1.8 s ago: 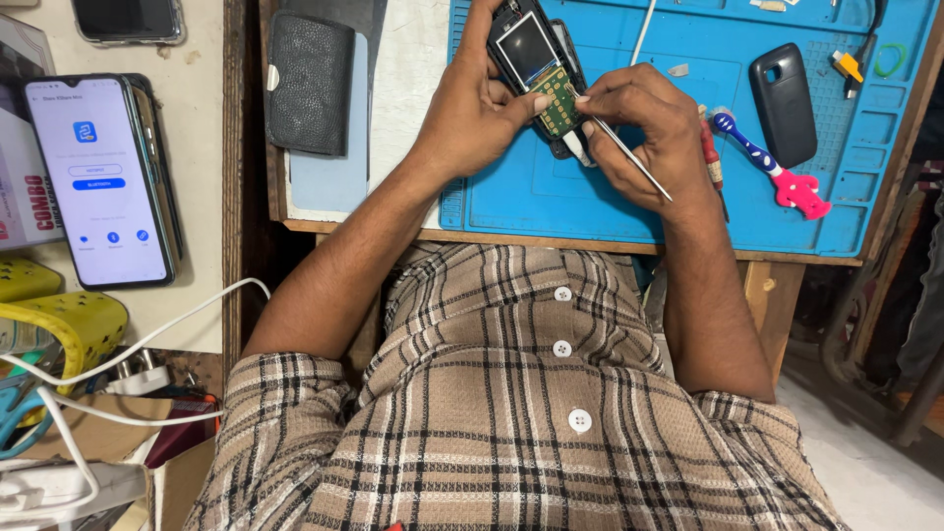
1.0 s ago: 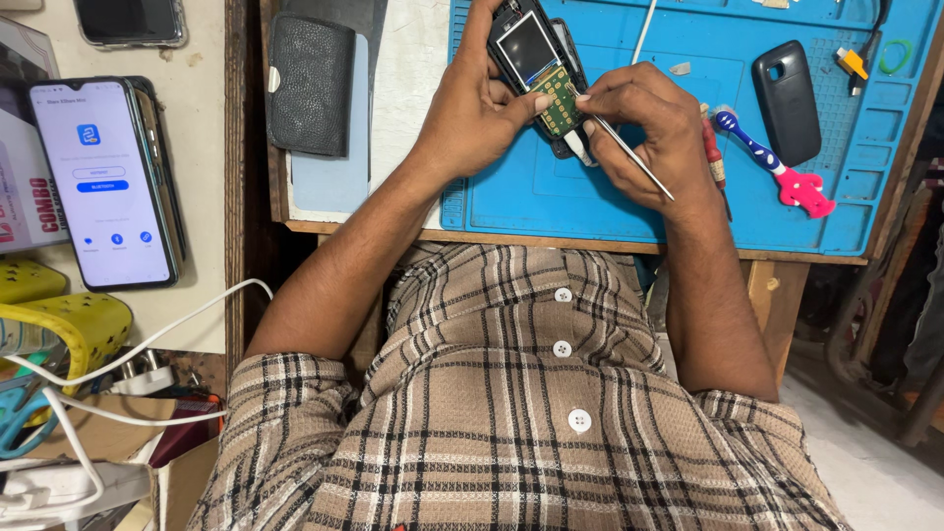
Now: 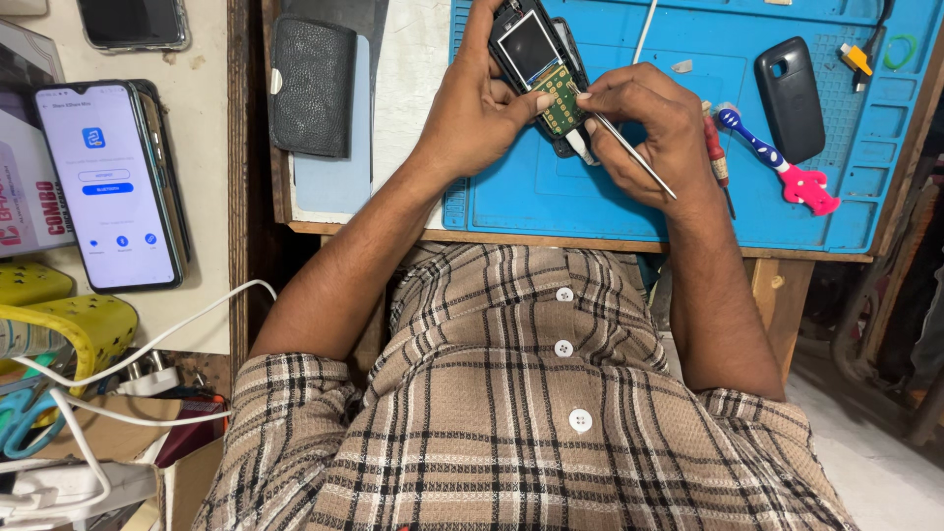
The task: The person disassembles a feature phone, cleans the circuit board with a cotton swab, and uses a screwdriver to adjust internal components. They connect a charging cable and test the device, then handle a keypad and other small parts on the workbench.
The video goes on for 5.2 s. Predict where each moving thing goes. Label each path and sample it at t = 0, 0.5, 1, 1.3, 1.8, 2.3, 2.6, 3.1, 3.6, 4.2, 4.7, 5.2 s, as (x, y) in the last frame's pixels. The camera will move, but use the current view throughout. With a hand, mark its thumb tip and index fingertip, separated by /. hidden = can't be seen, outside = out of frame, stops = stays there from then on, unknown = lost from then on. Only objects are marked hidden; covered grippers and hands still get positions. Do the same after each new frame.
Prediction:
opened black feature phone: (538, 68) (538, 67) (539, 68) (539, 68) (539, 69) (539, 70) (540, 72) (538, 67) (540, 65) (542, 59) (557, 57) (559, 65)
metal tweezers: (624, 145) (624, 144) (624, 144) (624, 144) (624, 144) (625, 145) (624, 146) (669, 134) (656, 128) (650, 142) (652, 154) (652, 155)
left hand: (544, 92)/outside (545, 92)/outside (544, 93)/outside (544, 92)/outside (544, 92)/outside (543, 93)/outside (543, 94)/outside (544, 94)/outside (549, 95)/outside (565, 92)/(559, 69) (563, 95)/(546, 53) (557, 99)/(547, 78)
right hand: (593, 118)/(585, 102) (594, 119)/(587, 102) (596, 120)/(586, 103) (596, 120)/(586, 103) (597, 120)/(587, 103) (598, 121)/(586, 103) (597, 120)/(586, 102) (625, 99)/(629, 80) (611, 98)/(610, 89) (591, 107)/(587, 115) (602, 115)/(591, 129) (607, 126)/(601, 118)

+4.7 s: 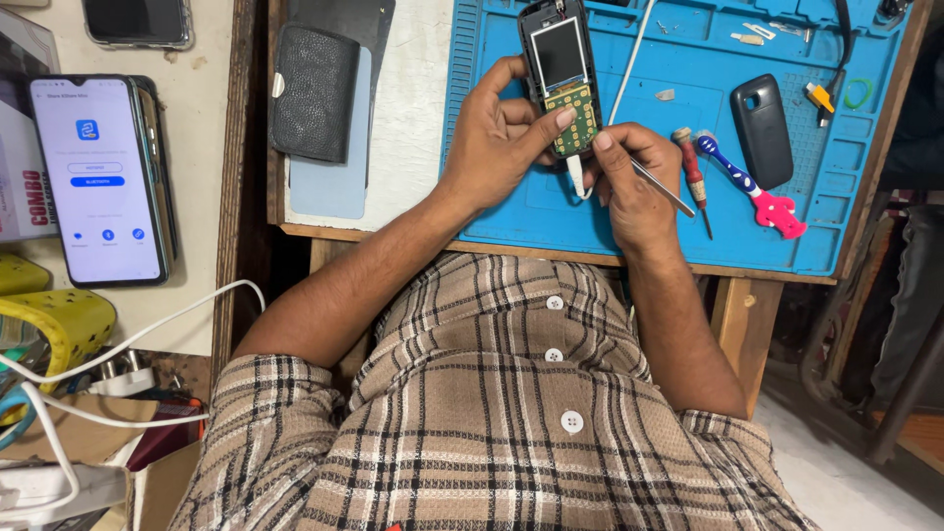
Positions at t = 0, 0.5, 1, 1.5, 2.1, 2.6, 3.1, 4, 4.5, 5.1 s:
opened black feature phone: (562, 78) (563, 86) (568, 96) (565, 103) stops
metal tweezers: (646, 174) (647, 175) (661, 185) (617, 197) stops
left hand: (566, 114)/(551, 73) (560, 118)/(550, 97) (564, 129)/(551, 109) (559, 138)/(545, 113) (557, 136)/(548, 107) stops
right hand: (601, 135)/(589, 147) (606, 146)/(599, 137) (644, 149)/(642, 128) (596, 176)/(607, 163) (594, 176)/(601, 166) (589, 176)/(597, 167) stops

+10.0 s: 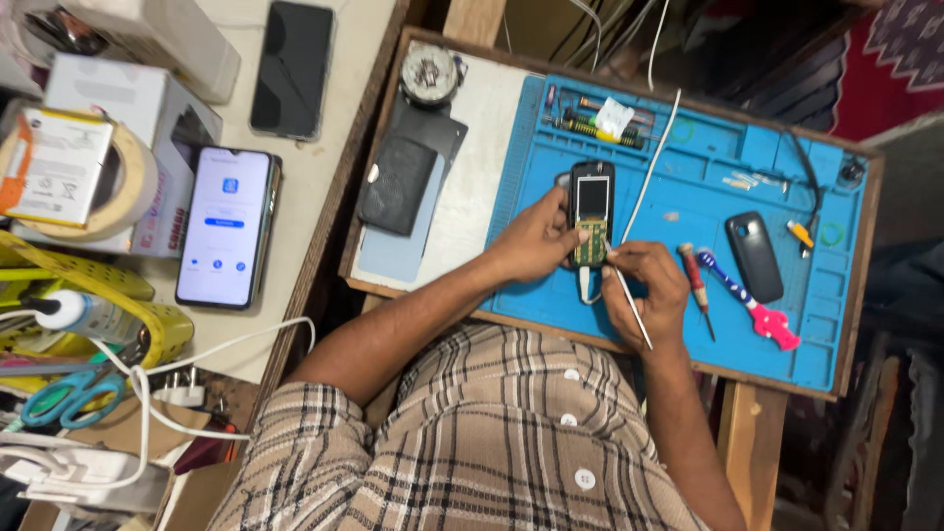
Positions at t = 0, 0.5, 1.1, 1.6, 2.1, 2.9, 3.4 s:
metal tweezers: (627, 295) (631, 295) (631, 296) (631, 295) (630, 291) (629, 294) (662, 301)
right hand: (609, 268)/(614, 259) (612, 270)/(615, 260) (612, 269)/(616, 260) (612, 269)/(616, 261) (614, 267)/(618, 258) (613, 269)/(617, 260) (649, 269)/(653, 263)

